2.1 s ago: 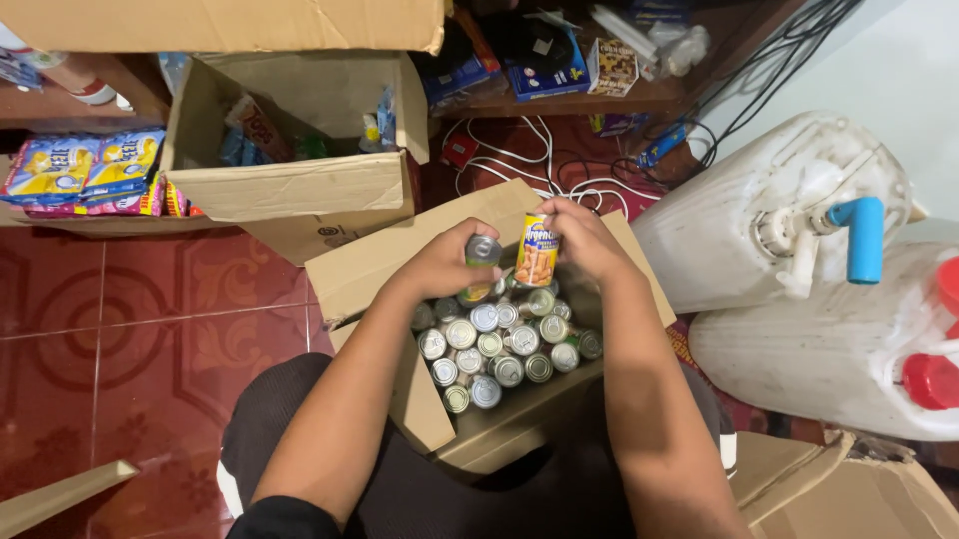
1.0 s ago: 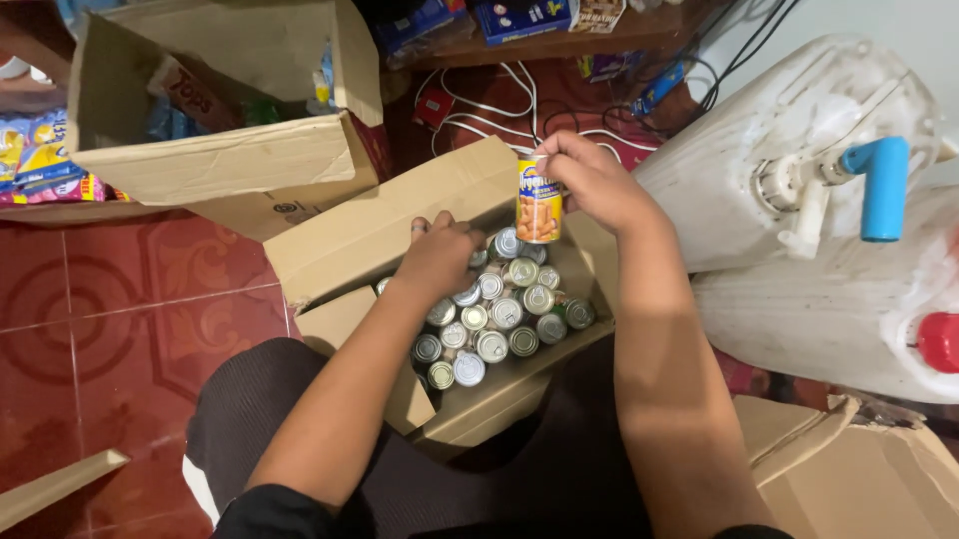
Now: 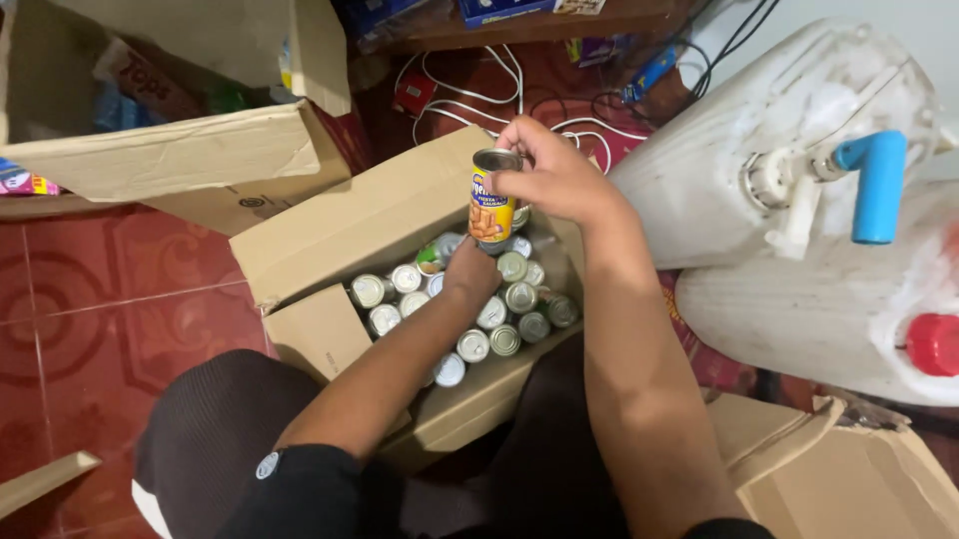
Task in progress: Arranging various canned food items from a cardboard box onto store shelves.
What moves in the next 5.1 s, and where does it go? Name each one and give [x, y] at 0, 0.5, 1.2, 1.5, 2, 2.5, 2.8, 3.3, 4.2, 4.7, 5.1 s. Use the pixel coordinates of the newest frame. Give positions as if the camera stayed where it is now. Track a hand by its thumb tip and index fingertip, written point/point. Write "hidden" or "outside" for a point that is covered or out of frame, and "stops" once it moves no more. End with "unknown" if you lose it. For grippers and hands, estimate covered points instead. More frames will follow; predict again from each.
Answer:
yellow Argentina sausage can: [493, 198] [501, 185] [514, 182] [526, 173] [506, 149] [490, 150] [486, 173] [477, 183] [437, 229] [422, 238] [424, 236]
yellow Argentina meat loaf can: hidden hidden hidden [486, 237] [466, 233] [466, 235] [466, 233] hidden hidden hidden hidden
left hand: [482, 278]/[485, 268] [471, 280]/[470, 265] [454, 294]/[443, 268] [455, 235]/[474, 212] [470, 194]/[492, 192] [486, 200]/[497, 183] [488, 240]/[484, 196] [433, 251]/[439, 248] [346, 316]/[356, 314] [360, 330]/[349, 311] [467, 347]/[472, 336]
right hand: [490, 187]/[501, 161] [499, 172]/[509, 147] [519, 156]/[515, 143] [536, 134]/[513, 120] [525, 111]/[503, 87] [490, 129]/[496, 94] [474, 173]/[485, 127] [462, 197]/[474, 149] [443, 252]/[422, 215] [435, 261]/[408, 220] [433, 255]/[409, 216]

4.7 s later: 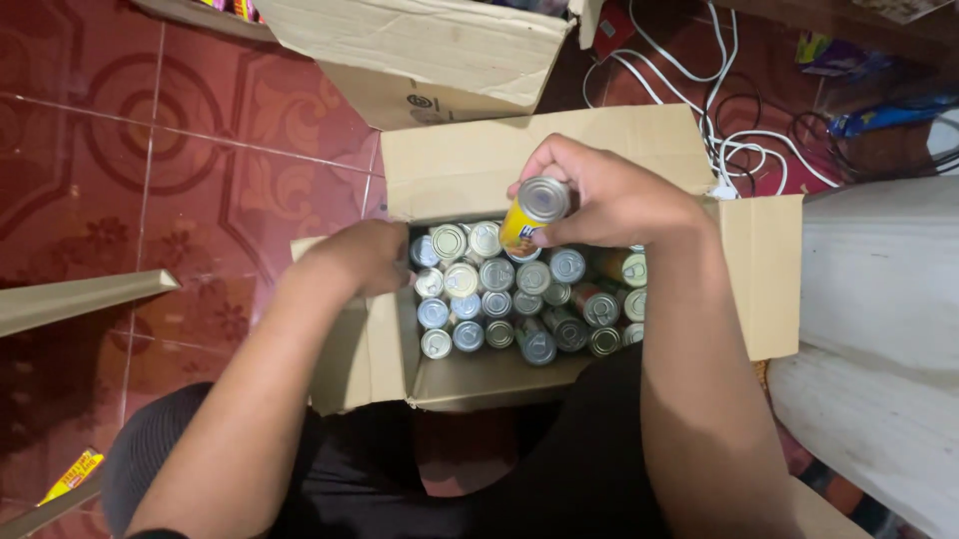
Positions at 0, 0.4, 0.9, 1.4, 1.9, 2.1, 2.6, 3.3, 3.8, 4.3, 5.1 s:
yellow Argentina sausage can: [532, 214] [532, 211] [534, 208] [546, 164] [549, 159] [550, 155] [548, 142] [462, 259] [436, 285] hidden hidden
yellow Argentina meat loaf can: hidden hidden hidden [563, 247] [563, 247] [563, 247] [563, 247] [563, 247] [563, 247] [563, 247] [559, 225]
yellow Argentina meat loaf can: hidden hidden hidden [521, 306] [510, 246] [509, 244] [507, 231] [473, 181] [482, 180] [507, 178] [532, 187]
left hand: [409, 281]/[401, 254] [500, 325]/[508, 315] [502, 310]/[518, 292] [497, 304]/[531, 271] [512, 221]/[538, 191] [519, 214]/[536, 189] [544, 213]/[541, 186] [488, 136]/[499, 124] [505, 150]/[508, 128] [541, 166]/[535, 139] [517, 198]/[563, 144]
right hand: [538, 245]/[522, 187] [534, 236]/[522, 181] [535, 235]/[527, 179] [537, 177]/[535, 123] [567, 136]/[550, 87] [566, 136]/[551, 84] [539, 163]/[542, 80] [466, 286]/[441, 222] [447, 310]/[404, 259] [435, 279]/[424, 257] [555, 240]/[574, 194]

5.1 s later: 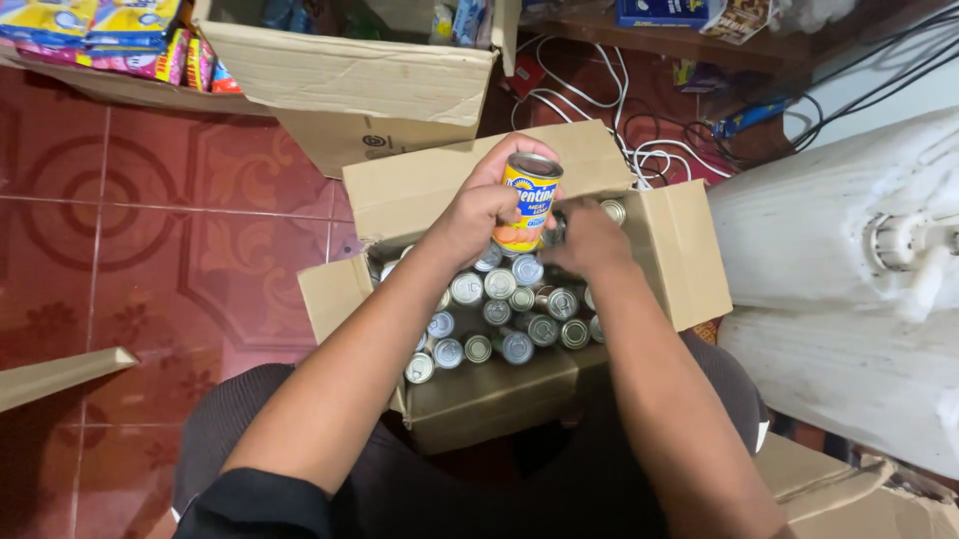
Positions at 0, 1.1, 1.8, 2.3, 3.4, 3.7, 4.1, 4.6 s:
yellow Argentina meat loaf can: [553, 234] [612, 163] [876, 185] hidden hidden hidden hidden hidden
yellow Argentina meat loaf can: [526, 202] [541, 241] [612, 202] outside hidden hidden hidden hidden
left hand: [513, 212]/[550, 162] [567, 222]/[548, 197] [645, 216]/[614, 155] outside unknown
right hand: [544, 255]/[558, 212] [589, 152]/[588, 116] [670, 214]/[748, 54] outside unknown

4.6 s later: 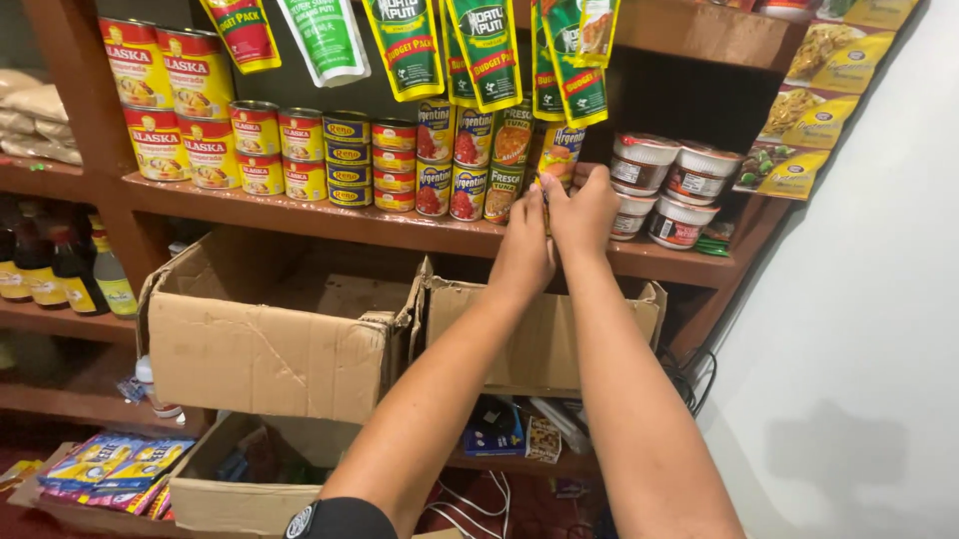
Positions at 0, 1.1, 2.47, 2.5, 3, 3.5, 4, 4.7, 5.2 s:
left hand: [553, 237]/[533, 185] [563, 247]/[541, 199] [556, 263]/[549, 217] [555, 266]/[547, 219] [411, 462]/[437, 419] outside outside outside outside
right hand: [548, 174]/[574, 171] [550, 173]/[577, 167] [563, 212]/[575, 204] [564, 215]/[577, 204] [461, 410]/[446, 377] [368, 526]/[376, 520] outside outside outside

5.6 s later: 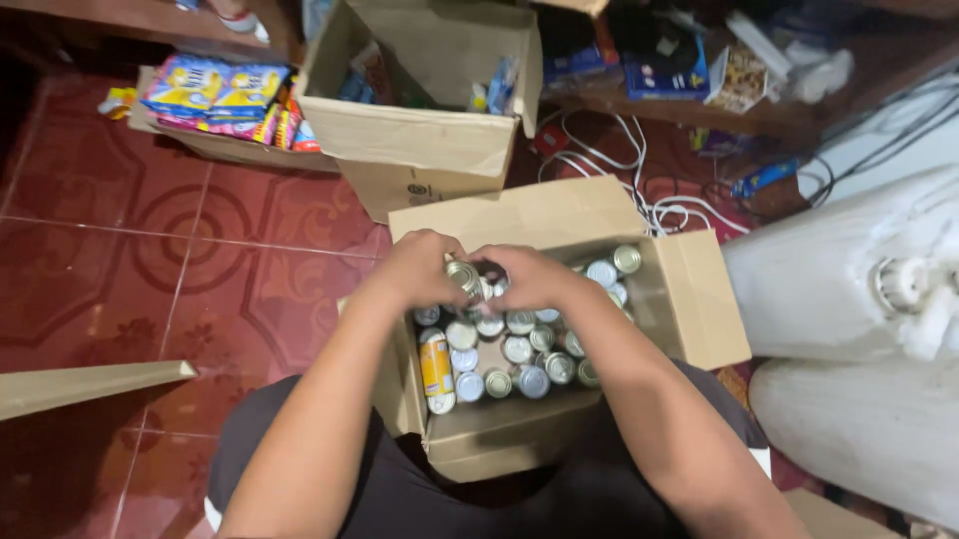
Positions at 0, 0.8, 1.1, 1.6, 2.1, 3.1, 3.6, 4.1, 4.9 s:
green Fresca tuna can: hidden [455, 317] [471, 319] [472, 306] [486, 301] [518, 278] [511, 278] [505, 267] [475, 229]
green Fresca tuna can: hidden hidden hidden hidden hidden hidden [581, 281] [563, 265] [529, 279]
green Lucky 7 can: [489, 281] [512, 262] [515, 262] [523, 281] [538, 281] [557, 269] [553, 279] hidden hidden
left hand: [458, 300]/[457, 267] [451, 333]/[443, 310] [466, 308]/[439, 303] [479, 282]/[457, 284] [486, 275]/[460, 279] [520, 278]/[495, 265] [520, 278]/[488, 259] [502, 264]/[488, 255] [458, 215]/[458, 215]
right hand: [486, 310]/[469, 263] [509, 277]/[519, 241] [511, 272]/[521, 246] [528, 299]/[524, 259] [546, 305]/[539, 264] [550, 297]/[569, 251] [574, 310]/[583, 260] [573, 288]/[562, 243] [507, 279]/[493, 239]

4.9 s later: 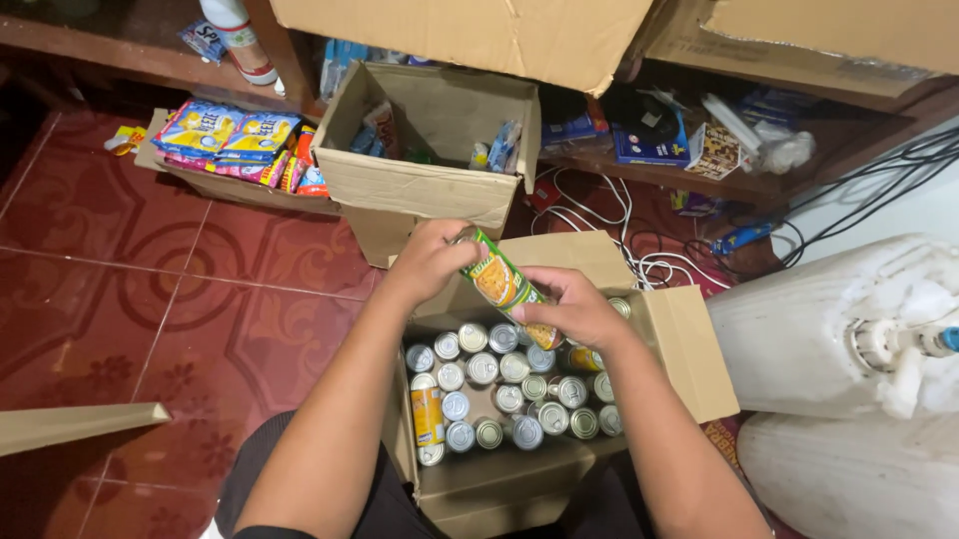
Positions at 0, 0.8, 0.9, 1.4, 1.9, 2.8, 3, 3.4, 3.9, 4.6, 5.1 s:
green Fresca tuna can: [490, 269] [478, 242] [479, 239] [523, 217] [644, 147] outside outside outside outside outside outside
green Fresca tuna can: [535, 319] [499, 306] [496, 305] [517, 285] [605, 238] outside outside outside outside outside outside
left hand: [477, 255]/[475, 256] [492, 228]/[480, 234] [491, 224]/[479, 230] [504, 262]/[506, 232] [601, 210]/[593, 167] outside outside outside outside outside outside
right hand: [515, 317]/[503, 281] [492, 269]/[483, 265] [492, 268]/[483, 262] [520, 253]/[524, 233] [620, 198]/[618, 174] outside outside outside outside outside outside

